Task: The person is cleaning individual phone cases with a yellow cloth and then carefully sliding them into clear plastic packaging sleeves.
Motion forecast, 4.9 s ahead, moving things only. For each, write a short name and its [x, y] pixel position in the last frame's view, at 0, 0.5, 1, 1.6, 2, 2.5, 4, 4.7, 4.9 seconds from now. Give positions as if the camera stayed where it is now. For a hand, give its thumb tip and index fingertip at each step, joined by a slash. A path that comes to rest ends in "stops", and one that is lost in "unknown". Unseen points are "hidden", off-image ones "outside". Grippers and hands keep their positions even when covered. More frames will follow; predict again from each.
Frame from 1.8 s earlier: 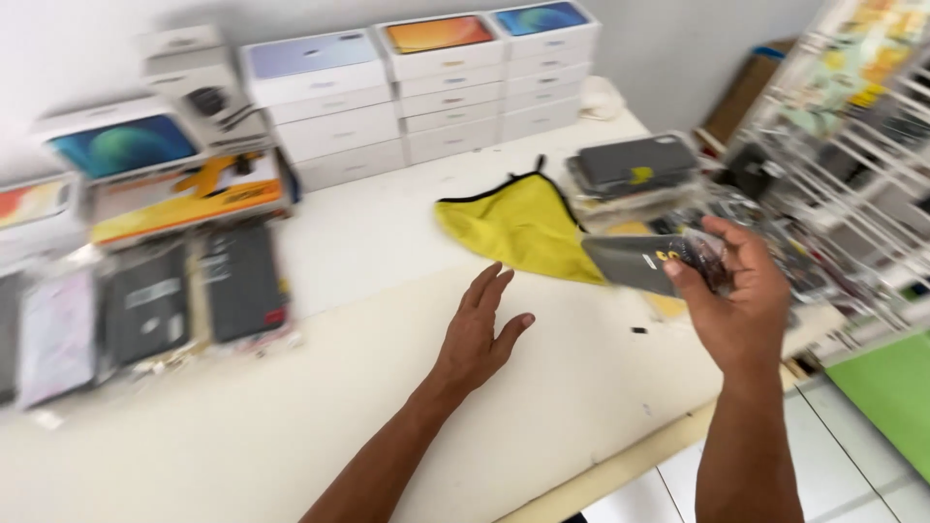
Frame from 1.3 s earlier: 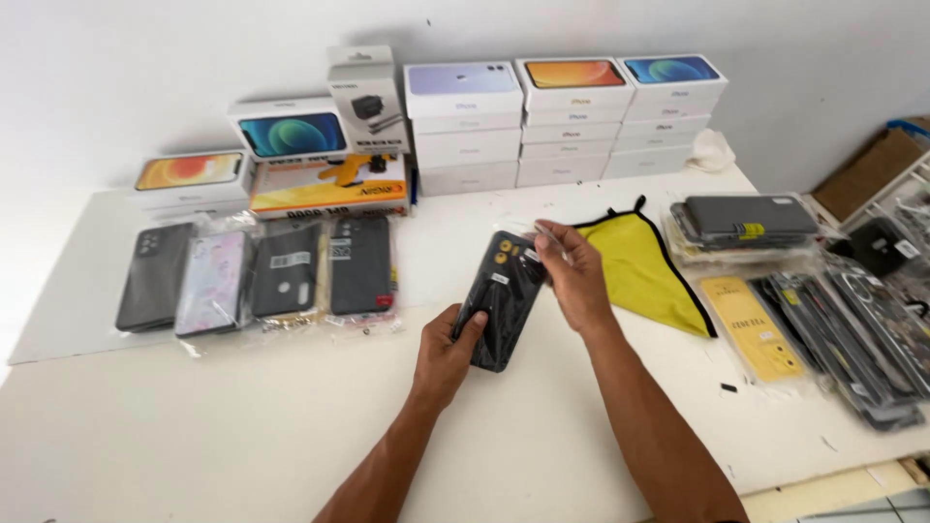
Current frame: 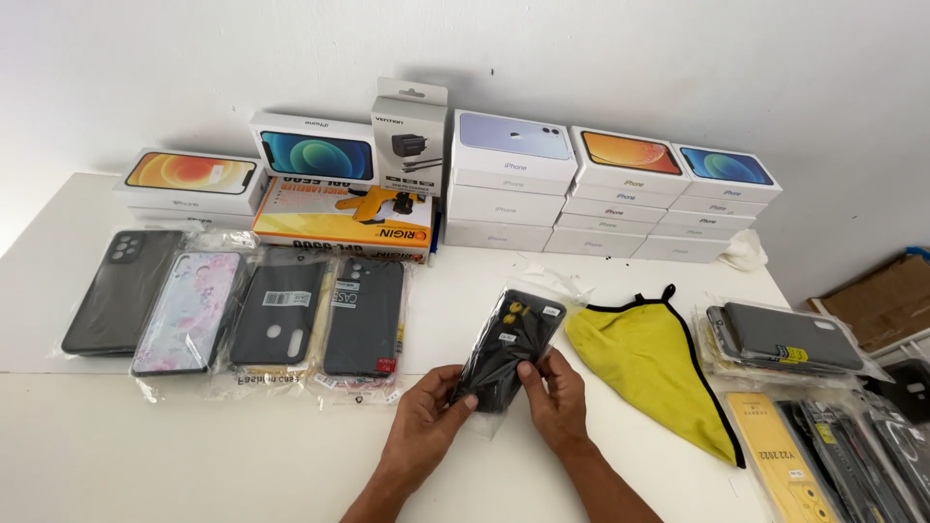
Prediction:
black phone case: [509, 350] [484, 365] [456, 349] [454, 346] [461, 349] [461, 351] [493, 401] [515, 375] [511, 388]
clear plastic sleeve: [513, 341] [475, 352] [437, 342] [437, 326] [441, 329] [439, 332] [339, 355] [450, 404] [452, 395]
small white sticker: [507, 337] [475, 350] [446, 332] [442, 339] [450, 343] [450, 345] [468, 387] [498, 353] [500, 362]
left hand: [476, 399]/[473, 370] [469, 394]/[471, 376] [443, 377]/[442, 360] [454, 379]/[445, 357] [461, 382]/[455, 359] [460, 384]/[454, 357] [353, 334]/[353, 322] [439, 393]/[439, 369] [459, 406]/[454, 380]
right hand: [523, 366]/[517, 351] [522, 385]/[507, 346] [477, 431]/[495, 353] [487, 400]/[485, 368] [489, 402]/[488, 383] [483, 402]/[484, 386] [536, 440]/[535, 433] [543, 420]/[542, 400] [549, 409]/[553, 415]

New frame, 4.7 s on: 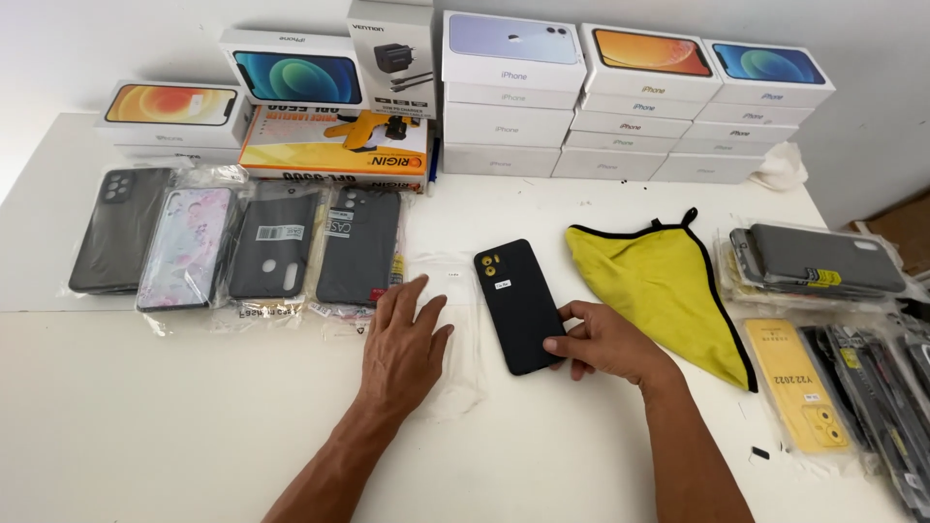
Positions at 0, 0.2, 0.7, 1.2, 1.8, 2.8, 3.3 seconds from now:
small white sticker: [503, 285] [504, 294] [506, 293] [502, 307] [508, 295] [483, 326] [483, 322]
left hand: [443, 326]/[442, 302] [463, 338]/[458, 312] [510, 388]/[510, 347] [506, 385]/[509, 348] [495, 351]/[488, 320] [479, 331]/[482, 332] [473, 322]/[483, 322]
right hand: [549, 349]/[549, 330] [555, 339]/[560, 345] [517, 301]/[514, 292] [515, 305]/[514, 303] [513, 304]/[516, 295] [487, 328]/[490, 317] [491, 323]/[485, 320]

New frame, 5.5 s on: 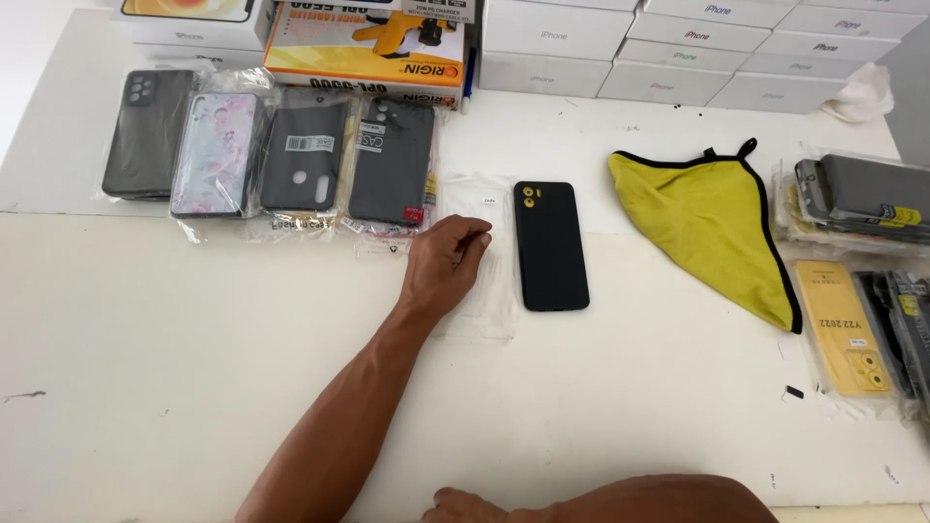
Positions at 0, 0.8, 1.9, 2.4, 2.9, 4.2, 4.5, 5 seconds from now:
black phone case: [551, 245] [551, 245] [553, 242] [603, 231] [607, 224] [611, 215] [609, 213] [607, 233]
clear plastic sleeve: [477, 257] [477, 257] [477, 257] [477, 257] [505, 247] [515, 171] [500, 162] [502, 158]
left hand: [481, 235]/[488, 227] [479, 240]/[483, 230] [488, 245]/[490, 230] [484, 259]/[469, 224] [472, 216]/[455, 210] [476, 142]/[490, 151] [453, 135]/[474, 137] [466, 139]/[471, 139]

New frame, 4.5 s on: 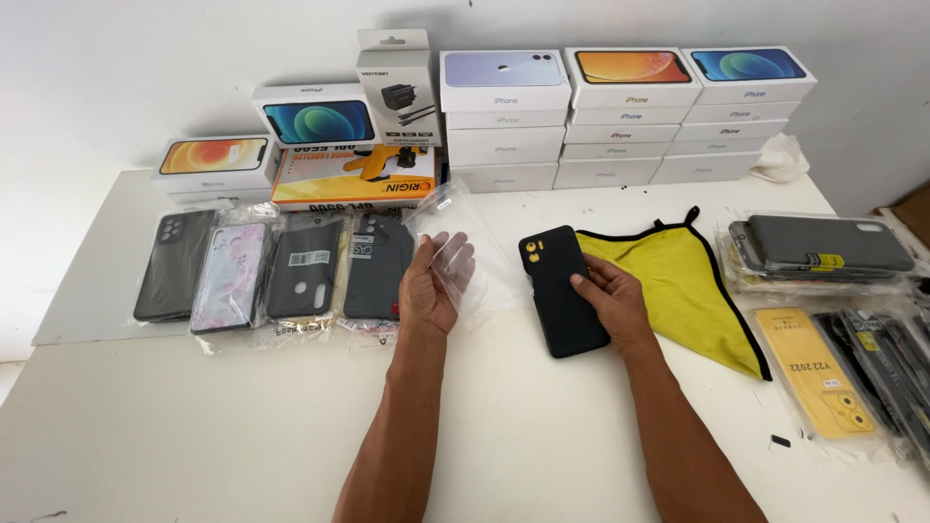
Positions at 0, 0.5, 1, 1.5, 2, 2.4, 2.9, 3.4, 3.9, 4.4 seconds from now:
black phone case: [564, 291] [547, 313] [553, 309] [553, 309] [553, 309] [553, 309] [553, 309] [553, 309] [541, 330] [547, 273]
clear plastic sleeve: [468, 256] [468, 252] [479, 263] [478, 263] [485, 270] [515, 249] [530, 255] [510, 264] [435, 223] [427, 232]
left hand: [426, 237]/[446, 236] [437, 239]/[444, 237] [448, 233]/[463, 240] [444, 246]/[467, 243] [448, 248]/[470, 245] [421, 235]/[472, 231] [473, 238]/[474, 268] [498, 239]/[508, 250] [421, 225]/[432, 223] [410, 231]/[423, 227]
right hand: [570, 279]/[579, 255] [537, 287]/[548, 256] [518, 302]/[515, 305] [528, 298]/[527, 297] [527, 300]/[521, 303] [547, 283]/[539, 280] [559, 275]/[568, 275] [551, 284]/[556, 277] [531, 356]/[578, 326] [588, 306]/[583, 281]

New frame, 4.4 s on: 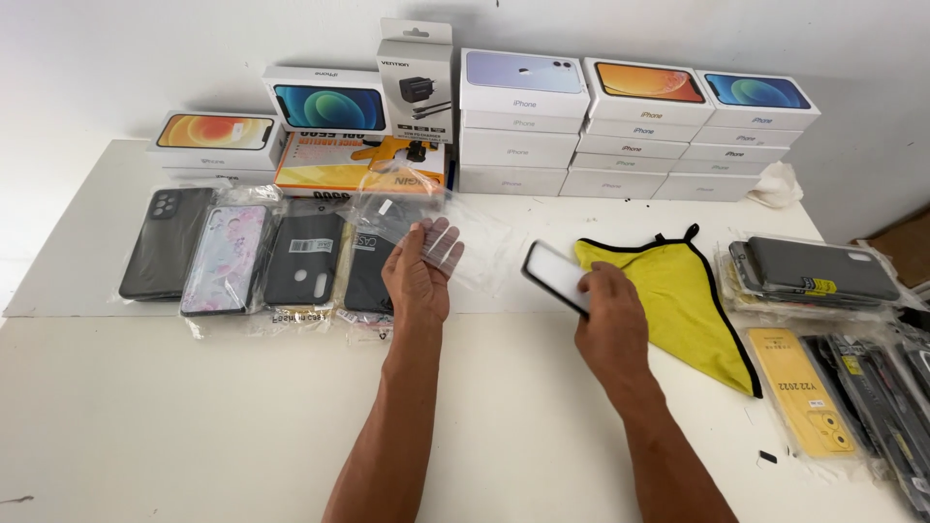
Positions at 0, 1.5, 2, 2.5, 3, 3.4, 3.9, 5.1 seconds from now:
black phone case: [564, 280] [561, 282] [535, 293] [535, 284] [507, 281] [533, 261] [531, 259] [551, 324]
clear plastic sleeve: [436, 230] [437, 214] [420, 212] [480, 210] [478, 242] [525, 255] [526, 260] [547, 325]
left hand: [416, 227]/[428, 224] [435, 220]/[447, 220] [453, 223]/[465, 213] [505, 243]/[508, 237] [484, 244]/[479, 246] [544, 280]/[546, 289] [523, 257]/[545, 290] [560, 254]/[558, 259]
right hand: [588, 315]/[586, 291] [563, 321]/[579, 265] [534, 332]/[549, 274] [529, 321]/[555, 270] [555, 335]/[544, 292] [553, 309]/[581, 261] [560, 303]/[554, 282] [607, 269]/[589, 266]

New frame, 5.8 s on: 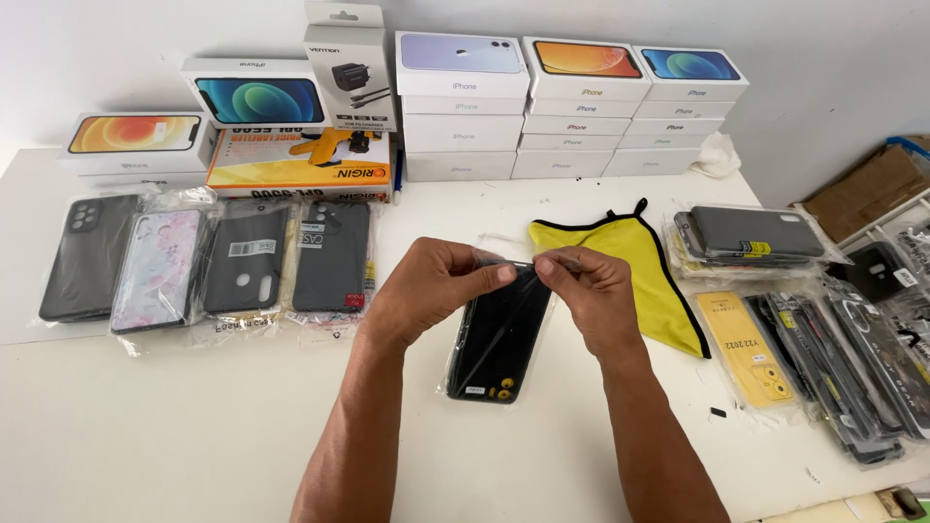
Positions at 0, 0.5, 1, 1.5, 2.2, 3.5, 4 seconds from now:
black phone case: [498, 334] [498, 266] [460, 264] stops
clear plastic sleeve: [498, 334] [498, 263] [460, 261] stops
yellow cloth with black trim: [636, 272] [636, 272] [636, 272] [636, 272] [609, 287] [593, 276] [617, 276]
left hand: [513, 272]/[506, 270] [501, 275]/[501, 261] [464, 311]/[467, 306] [460, 312]/[462, 299] [447, 307]/[427, 267] [454, 315]/[468, 304] [475, 304]/[470, 300]
right hand: [541, 264]/[536, 259] [515, 267]/[519, 259] [493, 308]/[486, 306] [491, 303]/[494, 293] [554, 274]/[553, 265] [528, 239]/[534, 229] [524, 240]/[529, 232]

